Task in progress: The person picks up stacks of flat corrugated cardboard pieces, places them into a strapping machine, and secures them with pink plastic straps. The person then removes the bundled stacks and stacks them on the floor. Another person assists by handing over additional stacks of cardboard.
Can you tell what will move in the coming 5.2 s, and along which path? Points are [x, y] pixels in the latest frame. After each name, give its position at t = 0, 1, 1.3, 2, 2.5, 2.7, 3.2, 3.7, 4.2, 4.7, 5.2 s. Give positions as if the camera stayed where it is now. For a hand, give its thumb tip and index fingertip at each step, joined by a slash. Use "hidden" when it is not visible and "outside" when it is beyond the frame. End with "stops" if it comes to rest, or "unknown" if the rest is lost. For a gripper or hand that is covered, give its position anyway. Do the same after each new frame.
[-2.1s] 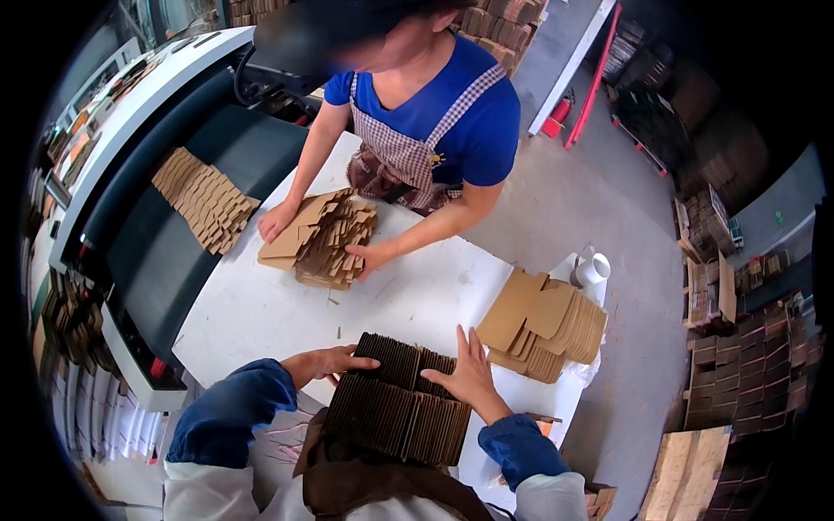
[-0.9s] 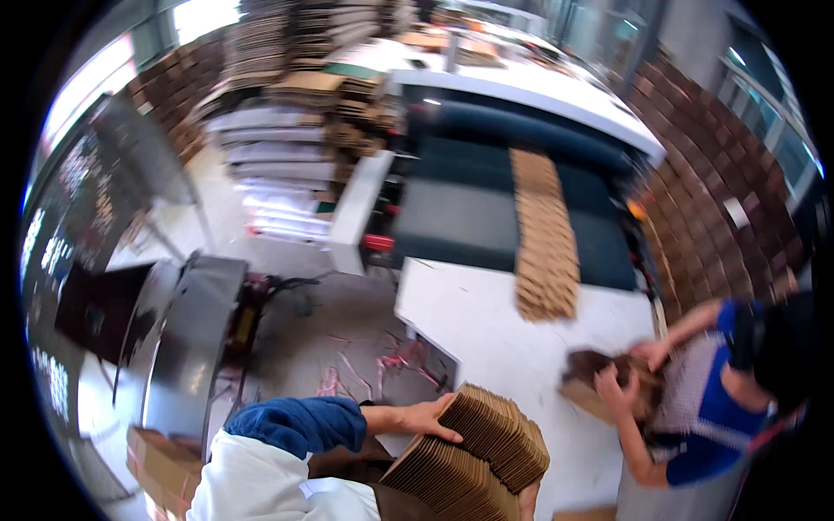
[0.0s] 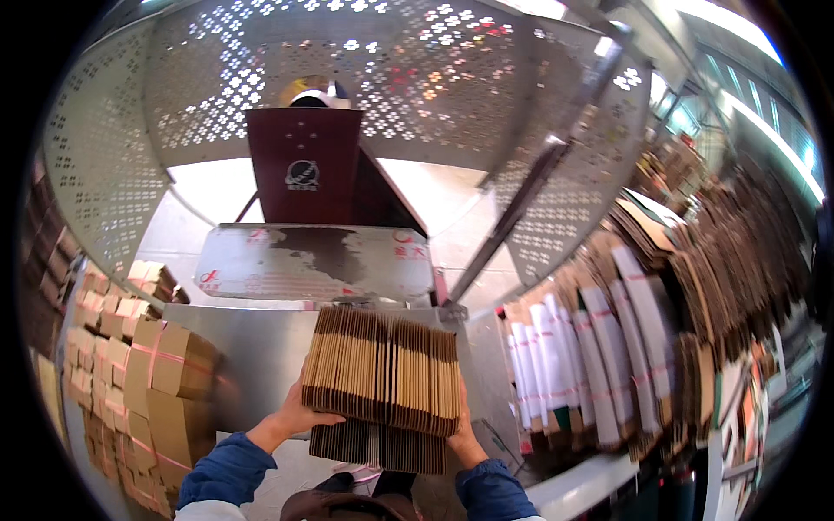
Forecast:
stack of flat cardboard pieces: [382, 384] [365, 359] [396, 368] [389, 379] [394, 386] [394, 378] [415, 378] [384, 359] [381, 352] [423, 332] [417, 326]
left hand: [340, 421]/[323, 365] [362, 391]/[346, 340] [428, 392]/[413, 346] [429, 416]/[425, 398] [426, 419]/[423, 407] [430, 409]/[425, 399] [425, 388]/[428, 365] [376, 403]/[349, 352] [366, 390]/[346, 353] [400, 368]/[379, 332] [398, 353]/[377, 318]
right hand: [438, 409]/[452, 375] [428, 364]/[404, 372] [448, 376]/[449, 378] [369, 266]/[364, 274] [377, 270]/[376, 271] [384, 254]/[380, 256] [464, 375]/[455, 385] [436, 350]/[437, 358] [419, 337]/[424, 337] [467, 345]/[466, 342] [441, 358]/[450, 355]

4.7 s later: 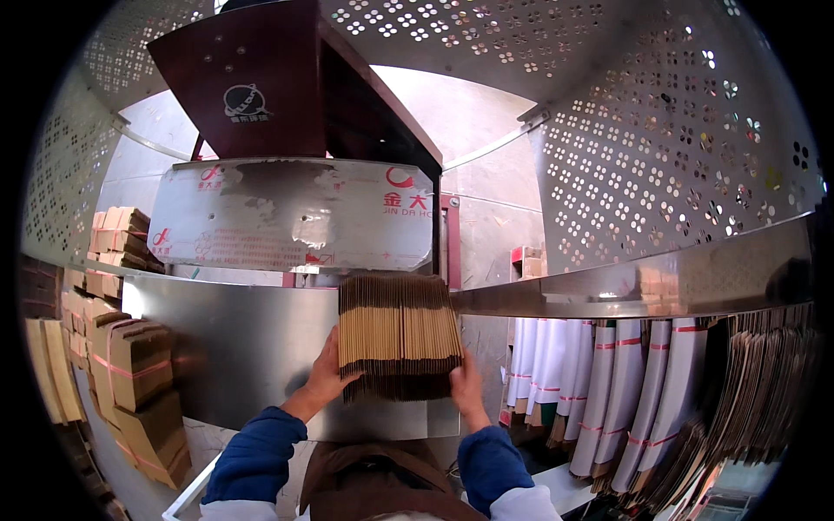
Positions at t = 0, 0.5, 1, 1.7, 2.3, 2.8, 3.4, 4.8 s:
stack of flat cardboard pieces: [399, 333] [394, 315] [393, 285] [397, 278] [398, 279] [398, 277] [401, 275] [377, 368]
left hand: [364, 376]/[343, 325] [364, 355]/[341, 306] [366, 324]/[341, 280] [371, 321]/[350, 281] [377, 319]/[353, 278] [376, 319]/[351, 277] [376, 319]/[353, 275] [368, 393]/[339, 349]
right hand: [451, 367]/[454, 351] [421, 357]/[433, 353] [420, 334]/[440, 321] [424, 338]/[435, 326] [424, 337]/[437, 321] [423, 338]/[438, 321] [422, 338]/[434, 327] [440, 336]/[455, 306]

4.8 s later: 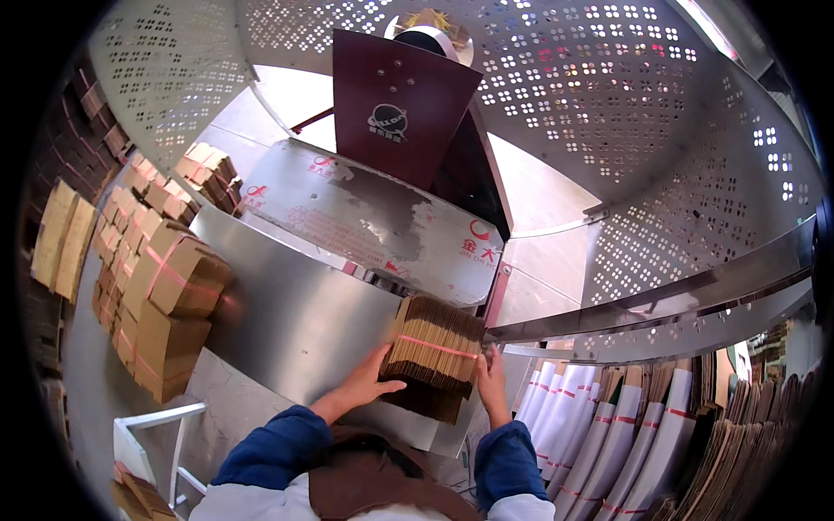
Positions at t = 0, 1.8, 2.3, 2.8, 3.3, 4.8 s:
stack of flat cardboard pieces: [434, 356] [256, 361] [158, 329] [124, 341] stops
large cross-strapped cardboard bundle: [169, 306] [169, 306] [165, 298] [158, 273] [145, 278] hidden
left hand: [402, 385]/[390, 342] [192, 404]/[192, 406] [147, 358]/[152, 358] [155, 330]/[138, 332] [161, 290]/[146, 275] unknown
right hand: [475, 359]/[492, 341] [379, 347]/[383, 331] [290, 321]/[299, 303] [262, 282]/[282, 262] [143, 254]/[135, 230] [142, 404]/[137, 398]

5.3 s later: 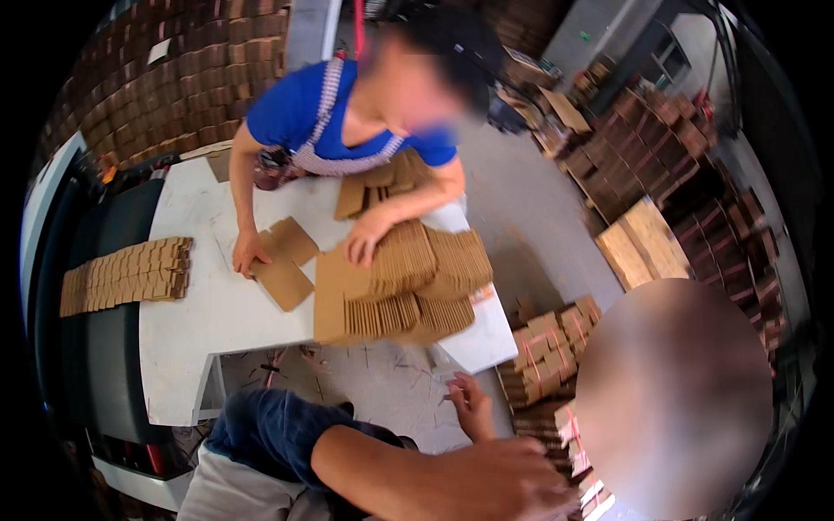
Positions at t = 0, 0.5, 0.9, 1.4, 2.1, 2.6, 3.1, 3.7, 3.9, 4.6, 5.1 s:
stack of flat cardboard pieces: [404, 284] [404, 284] [382, 285] [437, 307] [438, 317] [429, 319] [423, 317] [399, 305] [382, 300] [243, 491] outside
left hand: [530, 512]/[555, 492] [272, 314]/[272, 310] [323, 313]/[305, 302] [359, 333]/[335, 295] [349, 328]/[331, 285] [345, 323]/[329, 284] [345, 324]/[328, 276] [346, 314]/[317, 270] [358, 324]/[316, 284] outside outside
right hand: [448, 387]/[451, 376] [494, 304]/[494, 300] [506, 263]/[498, 268] [506, 259]/[502, 264] [505, 280]/[514, 272] [500, 277]/[512, 268] [499, 279]/[504, 275] [467, 306]/[468, 299] [436, 292]/[436, 286] [220, 413]/[218, 410] outside

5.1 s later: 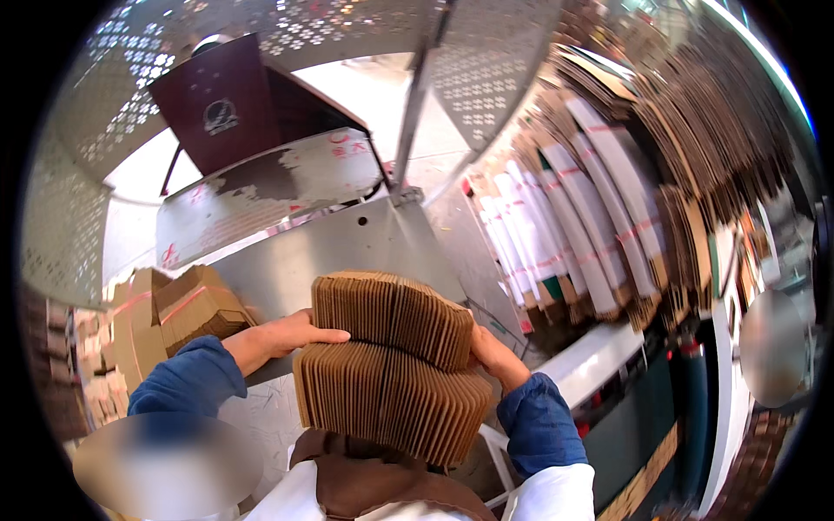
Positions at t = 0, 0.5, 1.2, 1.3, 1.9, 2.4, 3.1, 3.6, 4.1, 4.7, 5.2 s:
stack of flat cardboard pieces: [391, 365] [356, 308] [350, 272] [341, 229] [368, 227] [364, 201] [363, 188] stops
left hand: [348, 340]/[351, 326] [321, 307]/[324, 316] [330, 303]/[322, 295] [333, 291]/[316, 270] [358, 273]/[327, 254] [347, 245]/[316, 221] [348, 235]/[318, 211] [352, 230]/[324, 209] stops
right hand: [470, 313]/[450, 342] [394, 256]/[404, 288] [381, 262]/[387, 236] [386, 246]/[383, 200] [406, 267]/[418, 245] [400, 242]/[414, 231] [403, 236]/[415, 218] [402, 232]/[410, 211] [401, 234]/[413, 213] stops

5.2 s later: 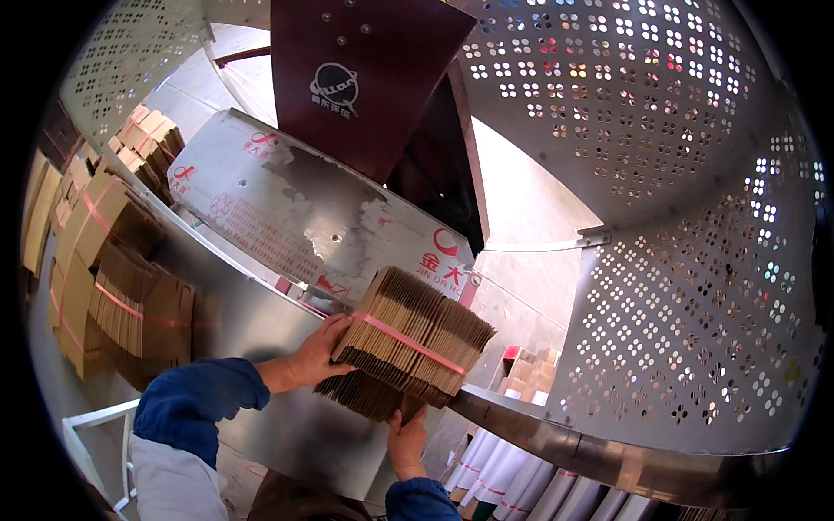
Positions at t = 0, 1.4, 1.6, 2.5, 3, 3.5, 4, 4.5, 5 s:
stack of flat cardboard pieces: [141, 313] [141, 313] [141, 313] [141, 313] [141, 313] [141, 313] [143, 317] [151, 314] [157, 318]
stack of flat cardboard pieces: [408, 343] [301, 429] [306, 436] [347, 437] [375, 421] [359, 428] stops
left hand: [354, 371]/[350, 319] [333, 490]/[343, 474] [340, 504]/[346, 491] [321, 474]/[307, 439] [323, 415]/[310, 397] [111, 346]/[96, 324] [128, 354]/[108, 324] [136, 353]/[118, 300] [131, 320]/[121, 299]
right hand: [395, 413]/[425, 403] [295, 262]/[303, 260] [323, 281]/[328, 281] [411, 433]/[435, 411] [422, 467]/[434, 455] [219, 442]/[242, 397] [176, 369]/[215, 327] [175, 362]/[196, 327] [179, 339]/[199, 319]

